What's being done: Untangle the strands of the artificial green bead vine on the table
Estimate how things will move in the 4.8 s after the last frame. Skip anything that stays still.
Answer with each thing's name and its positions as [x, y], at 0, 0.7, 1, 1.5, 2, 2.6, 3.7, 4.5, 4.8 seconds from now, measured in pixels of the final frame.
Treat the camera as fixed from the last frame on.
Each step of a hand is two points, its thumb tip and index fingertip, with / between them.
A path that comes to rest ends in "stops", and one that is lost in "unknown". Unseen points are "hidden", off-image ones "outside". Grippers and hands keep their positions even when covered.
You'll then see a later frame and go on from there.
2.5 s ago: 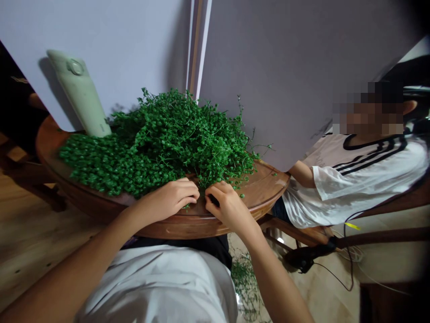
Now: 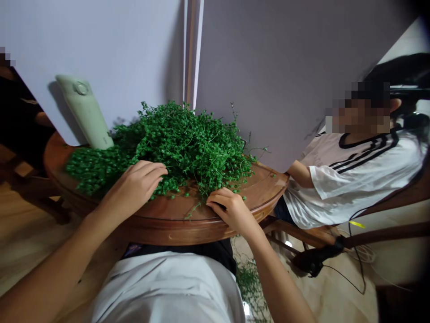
green bead vine sprig: [200, 201] [203, 201] [204, 204] [210, 206] [211, 203] [205, 195] [200, 198] [203, 204] [209, 202]
left hand: [163, 179]/[168, 176] [200, 196]/[209, 190] [196, 194]/[207, 189] [209, 207]/[210, 202] [212, 202]/[213, 202] [190, 209]/[190, 211] [194, 212]/[190, 215] [159, 198]/[161, 201] [146, 179]/[152, 176]
right hand: [209, 204]/[205, 205] [208, 204]/[205, 206] [207, 208]/[210, 198] [210, 209]/[209, 202] [211, 208]/[211, 201] [213, 197]/[210, 194] [203, 199]/[201, 200] [208, 197]/[206, 200] [212, 192]/[208, 193]

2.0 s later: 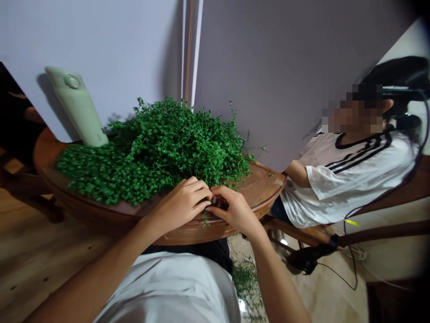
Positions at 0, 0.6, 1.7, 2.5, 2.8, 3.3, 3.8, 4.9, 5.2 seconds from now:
green bead vine sprig: [209, 203] [203, 195] [197, 198] [201, 204] [207, 202] [220, 197] [215, 201] [218, 207] [214, 204]
left hand: [210, 202]/[210, 202] [187, 208]/[187, 210] [191, 212]/[187, 215] [155, 197]/[157, 201] [142, 178]/[148, 175] [197, 189]/[204, 180] [193, 191]/[200, 188] [216, 210]/[214, 211] [210, 205]/[208, 209]
right hand: [209, 208]/[209, 201] [210, 197]/[207, 194] [200, 198]/[198, 199] [205, 196]/[203, 200] [210, 192]/[205, 192] [225, 184]/[221, 183] [217, 188]/[221, 184] [223, 211]/[220, 212] [219, 209]/[218, 210]

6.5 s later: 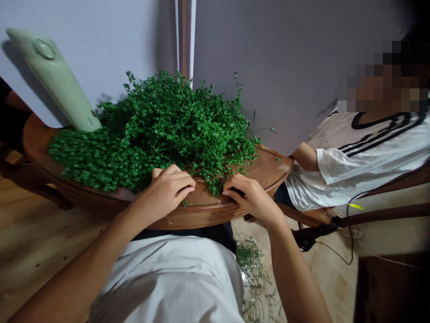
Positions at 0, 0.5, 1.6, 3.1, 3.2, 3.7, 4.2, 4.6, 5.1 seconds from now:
green bead vine sprig: [212, 186] [215, 188] [218, 190] [203, 186] [203, 185] [204, 188] stops
left hand: [192, 189]/[193, 192] [207, 196]/[208, 200] [213, 192]/[211, 196] [194, 190]/[192, 195] [194, 189]/[192, 194] [195, 189]/[192, 193] [197, 190]/[194, 194] [198, 192]/[194, 195] [199, 194]/[195, 194]
right hand: [225, 192]/[225, 195] [225, 192]/[225, 196] [223, 194]/[223, 196] [239, 185]/[239, 187] [240, 184]/[239, 185] [243, 236]/[238, 233] [221, 246]/[212, 246] [230, 248]/[211, 254] unknown

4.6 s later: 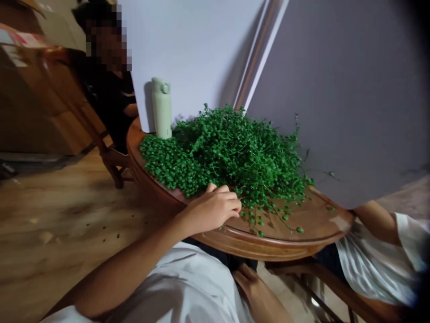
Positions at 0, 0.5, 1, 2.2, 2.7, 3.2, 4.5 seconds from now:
green bead vine sprig: [247, 215] [249, 215] [248, 216] [247, 215] [243, 210] stops
left hand: [239, 215]/[234, 216] [240, 217]/[235, 215] [233, 207]/[235, 214] [236, 213]/[234, 217] [236, 213]/[234, 215] [229, 212]/[228, 220] [229, 212]/[226, 222]

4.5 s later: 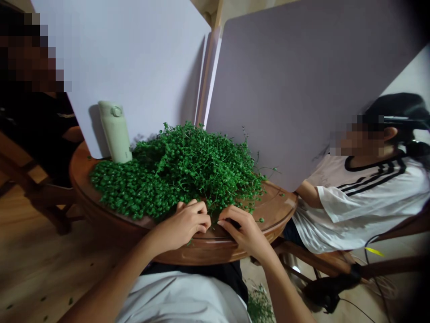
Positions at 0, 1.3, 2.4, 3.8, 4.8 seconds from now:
right hand: [219, 221]/[220, 225] [215, 226]/[215, 229] [218, 224]/[216, 230] [215, 221]/[213, 227] [214, 228]/[212, 230]

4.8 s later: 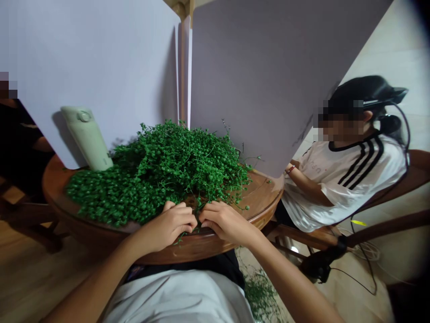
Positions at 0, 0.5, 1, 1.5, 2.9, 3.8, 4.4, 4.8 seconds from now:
left hand: [192, 224]/[191, 235] [193, 224]/[191, 235] [192, 225]/[192, 234] [192, 226]/[191, 234] [191, 227]/[189, 236] [190, 230]/[185, 239] [185, 235]/[173, 248] [168, 202]/[165, 205]

